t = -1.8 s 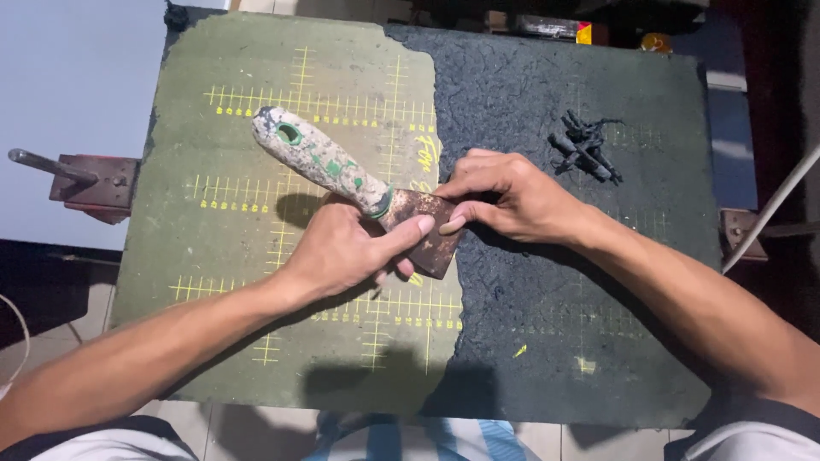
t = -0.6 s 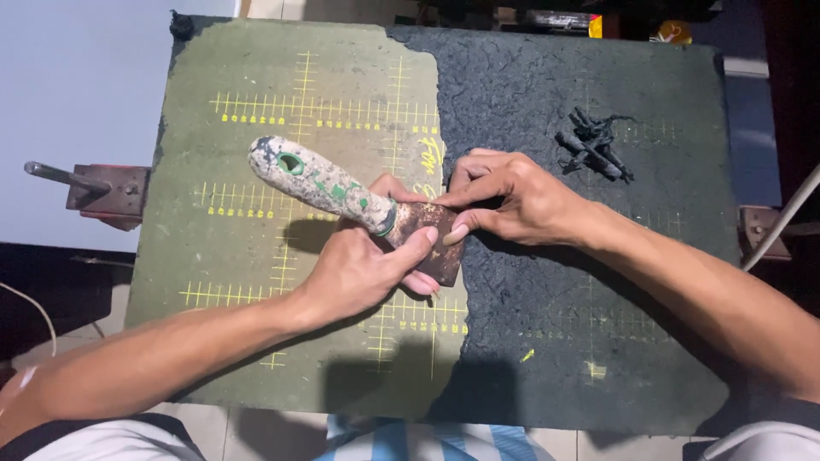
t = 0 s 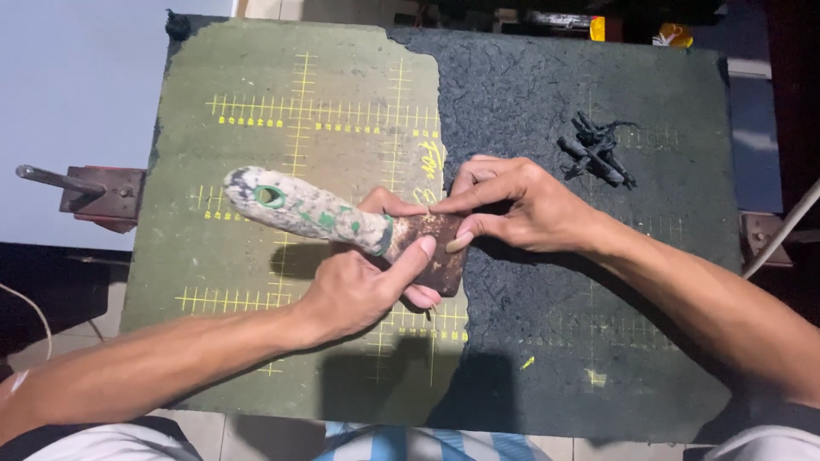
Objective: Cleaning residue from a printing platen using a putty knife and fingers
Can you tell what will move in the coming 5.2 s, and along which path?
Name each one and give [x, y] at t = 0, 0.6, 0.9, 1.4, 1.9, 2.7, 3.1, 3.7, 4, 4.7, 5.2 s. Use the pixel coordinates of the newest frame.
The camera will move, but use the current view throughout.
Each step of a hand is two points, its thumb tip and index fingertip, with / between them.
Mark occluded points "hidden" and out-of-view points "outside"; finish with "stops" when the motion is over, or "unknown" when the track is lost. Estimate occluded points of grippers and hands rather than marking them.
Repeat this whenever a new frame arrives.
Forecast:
paint-speckled putty knife: [356, 227] [367, 216] [370, 225] [360, 224] [372, 229] [385, 255] [438, 368] outside outside outside outside
left hand: [431, 249]/[421, 222] [441, 244]/[430, 217] [455, 244]/[444, 217] [433, 240]/[421, 218] [460, 249]/[444, 220] [452, 280]/[458, 246] [471, 365]/[487, 302] [472, 403]/[477, 362] [478, 376]/[464, 364] [468, 373]/[459, 375] [442, 450]/[517, 414]
right hand: [450, 240]/[432, 211] [455, 235]/[447, 215] [456, 241]/[452, 224] [449, 228]/[437, 207] [455, 231]/[448, 217] [481, 252]/[464, 235] [497, 304]/[491, 280] [546, 389]/[535, 380] [541, 407]/[529, 397] [492, 444]/[482, 432] [510, 460]/[501, 445]

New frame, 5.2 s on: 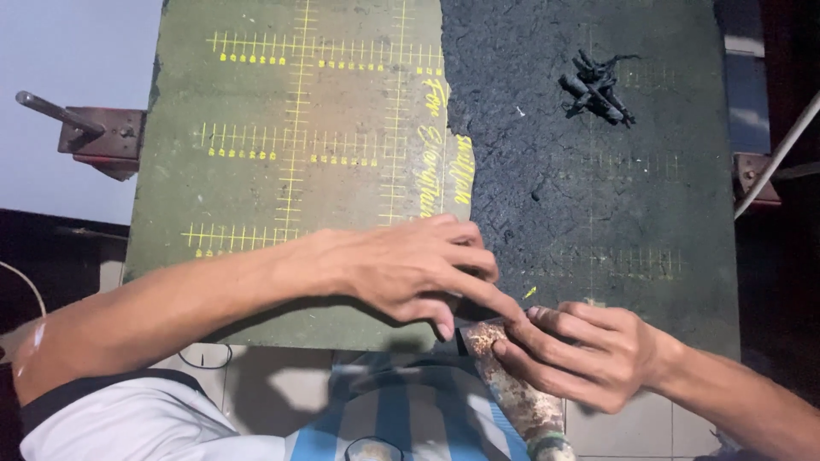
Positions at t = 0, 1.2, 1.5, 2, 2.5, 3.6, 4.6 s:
paint-speckled putty knife: [538, 420] [545, 408] [544, 406] [540, 397] [527, 385] [512, 347] [486, 343]
left hand: [449, 341]/[519, 316] [483, 263]/[479, 261] [488, 274]/[475, 259] [486, 287]/[476, 266] [494, 264]/[475, 254] [479, 234]/[483, 237] [455, 178]/[468, 168]
right hand: [513, 360]/[504, 347] [514, 349]/[511, 343] [515, 352]/[510, 341] [517, 342]/[505, 330] [515, 337]/[494, 322] [508, 295]/[485, 269] [498, 270]/[471, 249]

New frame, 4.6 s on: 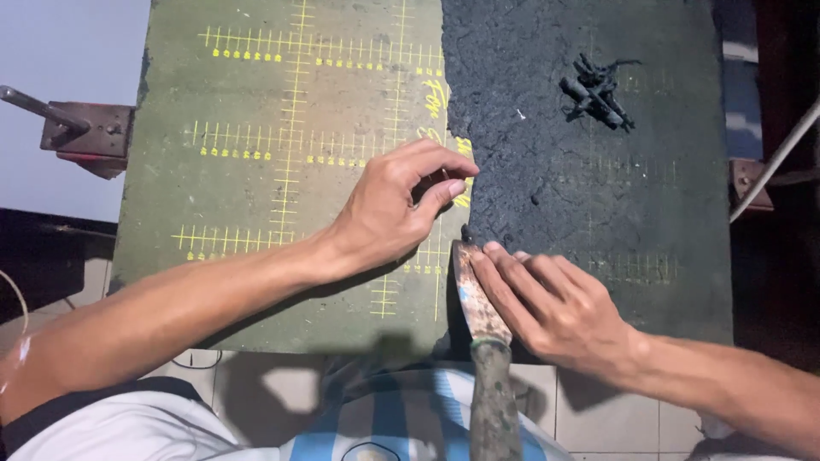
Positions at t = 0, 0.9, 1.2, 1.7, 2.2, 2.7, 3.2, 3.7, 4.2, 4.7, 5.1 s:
paint-speckled putty knife: [491, 351] [624, 306] [698, 289] [591, 345] [576, 339] [575, 345] [535, 326] [486, 330] [477, 319] [694, 219] [483, 237]
left hand: [461, 184]/[474, 173] [468, 238]/[478, 208] [487, 260]/[482, 230] [492, 208]/[489, 212] [491, 208]/[503, 204] [475, 184]/[496, 188] [496, 186]/[506, 187] [505, 204]/[524, 189] [508, 208]/[498, 200] [468, 138]/[485, 121] [445, 149]/[461, 140]
right hand: [503, 277]/[476, 256] [550, 283]/[537, 219] [597, 229]/[574, 210] [550, 295]/[517, 270] [548, 284]/[519, 261] [548, 291]/[518, 270] [522, 267]/[503, 244] [492, 272]/[474, 244] [499, 259]/[486, 231] [565, 203]/[557, 178] [466, 158]/[452, 149]

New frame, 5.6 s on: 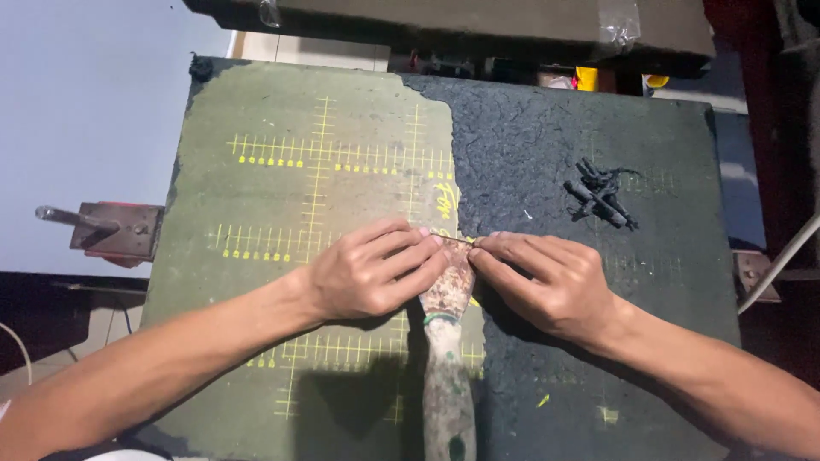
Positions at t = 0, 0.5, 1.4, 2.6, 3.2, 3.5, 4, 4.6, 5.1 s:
paint-speckled putty knife: [443, 339] [440, 327] [444, 323] [447, 318] [454, 324] [452, 318] [458, 323] [454, 331] [450, 322]
left hand: [440, 261]/[446, 261] [442, 252]/[454, 247] [433, 261]/[456, 249] [436, 258]/[453, 246] [430, 265]/[455, 251] [435, 258]/[454, 245] [450, 256]/[451, 243] [433, 250]/[449, 248] [439, 243]/[449, 239]
right hand: [484, 267]/[476, 261] [485, 260]/[480, 260] [479, 252]/[479, 257] [482, 245]/[482, 255] [490, 251]/[486, 256] [490, 252]/[485, 253] [486, 246]/[483, 250] stops

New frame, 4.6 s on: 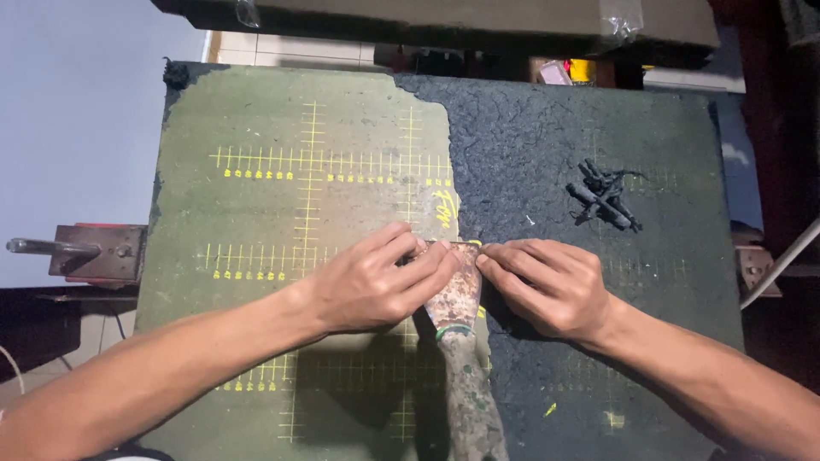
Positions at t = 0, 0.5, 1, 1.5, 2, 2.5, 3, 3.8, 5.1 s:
paint-speckled putty knife: [459, 351] [455, 341] [456, 347] [453, 342] [454, 330] [463, 346] [452, 336] [457, 341] [458, 340]
left hand: [434, 265]/[450, 262] [439, 257]/[449, 252] [434, 257]/[450, 257] [434, 264]/[445, 257] [438, 250]/[443, 241] [447, 267]/[451, 259] [444, 255]/[445, 248] stops
right hand: [488, 266]/[485, 272] [485, 266]/[479, 261] [489, 267]/[483, 268] [483, 261]/[478, 265] [487, 251]/[480, 251] [489, 260]/[484, 268] [483, 266]/[478, 259] stops

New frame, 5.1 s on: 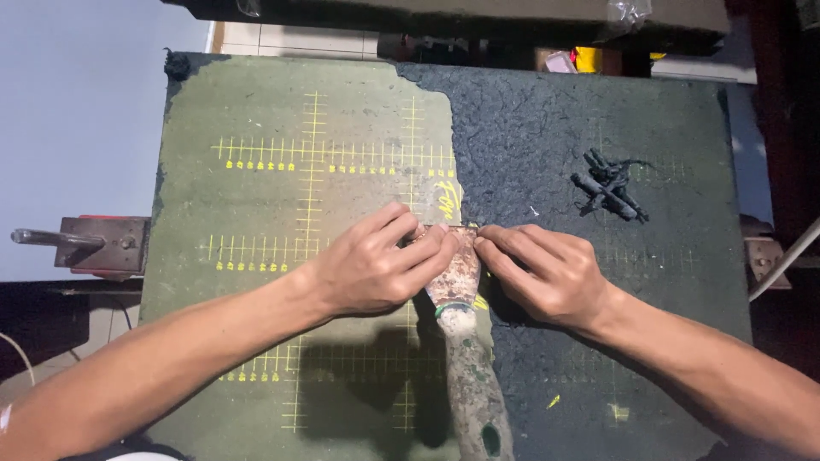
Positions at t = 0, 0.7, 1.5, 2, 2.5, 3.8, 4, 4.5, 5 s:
paint-speckled putty knife: [460, 330] [456, 324] [465, 335] [453, 354] [458, 336] [464, 295] [456, 351] [467, 339] [456, 324]
left hand: [441, 249]/[448, 242] [441, 243]/[450, 239] [445, 250]/[457, 247] [433, 261]/[448, 261] [439, 253]/[453, 252] [445, 220]/[455, 213] [451, 262]/[456, 256] [442, 251]/[454, 246] [442, 241]/[451, 236]
right hand: [490, 251]/[482, 253] [491, 247]/[482, 251] [496, 234]/[489, 247] [507, 241]/[502, 250] [481, 251]/[482, 259] [495, 219]/[483, 224] [501, 270]/[490, 270] [497, 252]/[486, 254] [491, 243]/[481, 242]

